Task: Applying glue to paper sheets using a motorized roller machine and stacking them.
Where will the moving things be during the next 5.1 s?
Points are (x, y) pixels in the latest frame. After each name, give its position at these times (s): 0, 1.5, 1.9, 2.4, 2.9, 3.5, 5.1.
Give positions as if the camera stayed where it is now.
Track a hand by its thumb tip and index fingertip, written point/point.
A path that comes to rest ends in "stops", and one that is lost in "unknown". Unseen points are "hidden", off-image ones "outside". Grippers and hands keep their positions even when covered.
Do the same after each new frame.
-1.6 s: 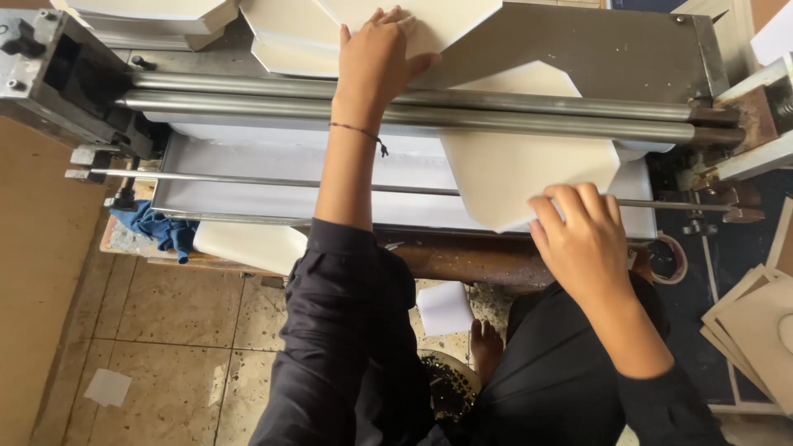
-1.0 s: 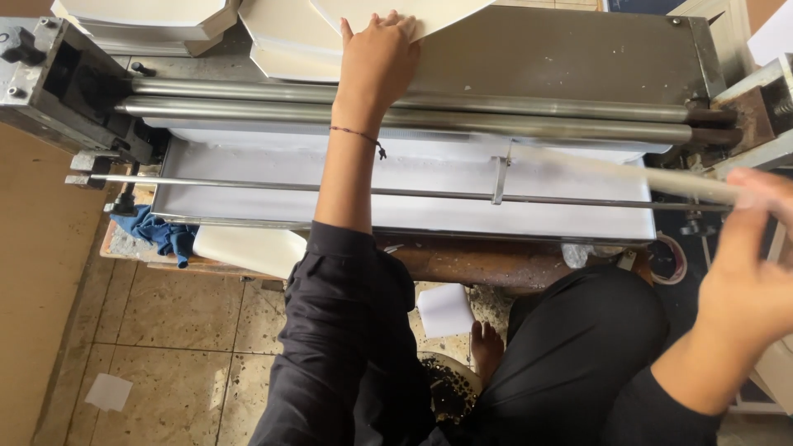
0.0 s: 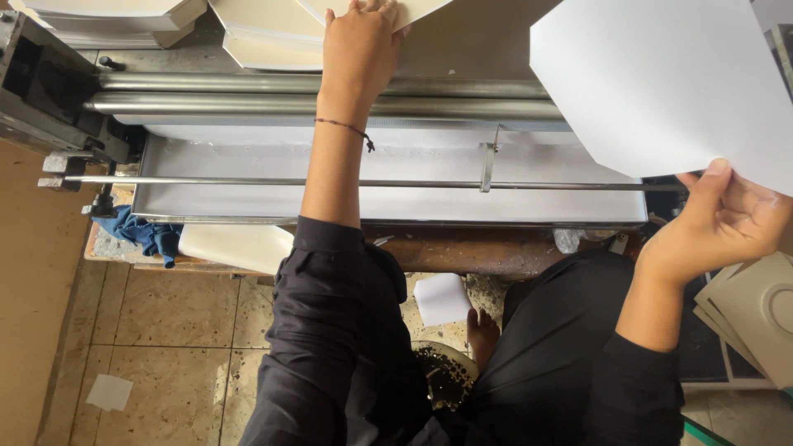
cream octagonal paper sheet with white back: (663, 81) (642, 87) (642, 87) (638, 88) (638, 86) (637, 86) hidden
cream octagonal paper sheet with white back: (384, 5) (391, 14) (390, 14) (391, 15) (390, 11) (389, 7) outside
left hand: (400, 27)/(392, 21) (397, 35)/(383, 35) (399, 35)/(383, 35) (400, 38)/(385, 31) (398, 38)/(384, 34) (400, 36)/(388, 25) (391, 44)/(392, 12)
right hand: (727, 165)/(729, 181) (704, 167)/(710, 184) (703, 167)/(705, 191) (703, 169)/(723, 167) stops

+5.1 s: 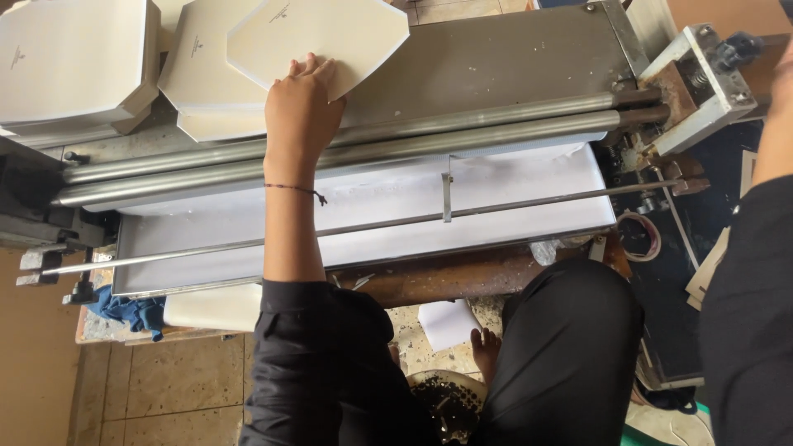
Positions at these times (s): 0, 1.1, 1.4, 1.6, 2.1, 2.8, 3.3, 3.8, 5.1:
cream octagonal paper sheet with white back: (317, 40) (521, 51) (482, 132) (482, 132) (481, 183) (638, 69) (602, 76) (626, 83) (650, 73)
cream octagonal paper sheet with white back: (217, 62) (217, 62) (217, 62) (217, 62) (217, 62) (217, 62) (217, 62) (217, 62) (260, 54)
left hand: (336, 96)/(333, 68) (452, 77)/(424, 102) (398, 58)/(372, 75) (347, 71)/(314, 41) (330, 80)/(309, 58) (335, 91)/(308, 72) (333, 87)/(308, 72) (335, 87)/(310, 72) (312, 63)/(310, 78)

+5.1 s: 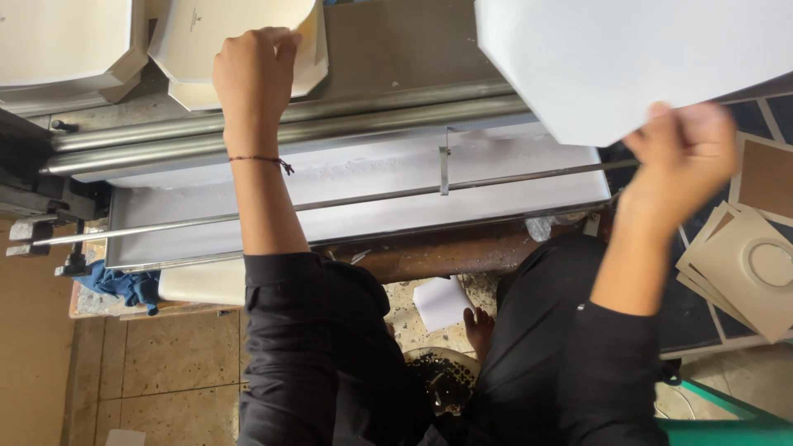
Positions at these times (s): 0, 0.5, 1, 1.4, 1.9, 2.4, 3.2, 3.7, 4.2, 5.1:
cream octagonal paper sheet with white back: (626, 50) (660, 22) outside outside outside outside hidden hidden hidden hidden
cream octagonal paper sheet with white back: (235, 27) (234, 25) (286, 14) (399, 32) (438, 83) (458, 161) (645, 93) (668, 119) (656, 111) (634, 98)
cream octagonal paper sheet with white back: hidden hidden (213, 38) (213, 38) (213, 38) (222, 47) (372, 71) (398, 59) (411, 64) (417, 57)
left hand: (292, 38)/(290, 55) (274, 54)/(288, 47) (332, 36)/(342, 12) (430, 67)/(415, 67) (356, 46)/(332, 3) (306, 22)/(291, 43) (413, 125)/(451, 81) (440, 140)/(481, 102) (449, 141)/(490, 109) (474, 139)/(503, 103)

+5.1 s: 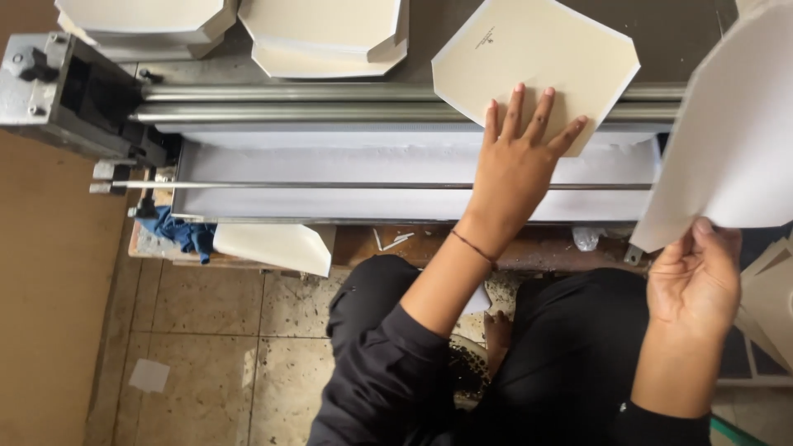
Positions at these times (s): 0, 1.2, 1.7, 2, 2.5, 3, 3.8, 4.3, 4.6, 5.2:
cream octagonal paper sheet with white back: (731, 130) hidden hidden outside stops
cream octagonal paper sheet with white back: (535, 72) (563, 56) (584, 49) (580, 47) (610, 59) (588, 61) (558, 60) (552, 60) stops
left hand: (548, 148)/(587, 115) (551, 157)/(599, 121) (558, 156)/(614, 116) (557, 156)/(611, 115) (591, 158)/(635, 126) (570, 155)/(622, 124) (570, 169)/(607, 99) (566, 172)/(603, 98) (570, 168)/(590, 88) (594, 159)/(572, 90)

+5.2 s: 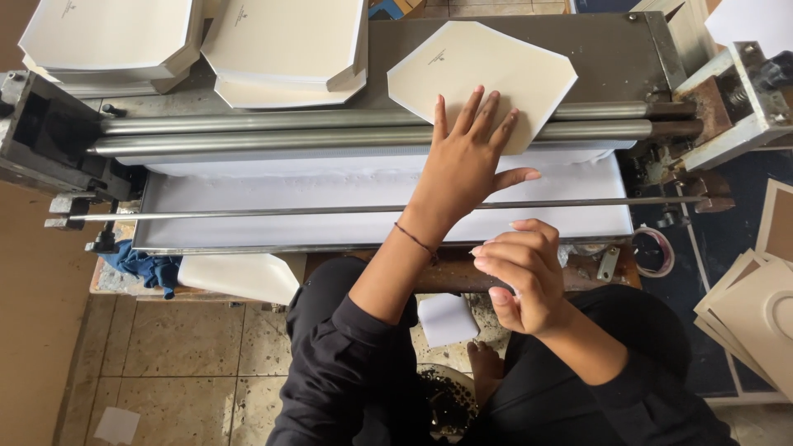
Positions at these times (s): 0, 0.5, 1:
cream octagonal paper sheet with white back: (482, 84) (456, 73) (445, 47)
left hand: (539, 178)/(514, 114) (510, 139)/(475, 112) (496, 118)/(451, 79)

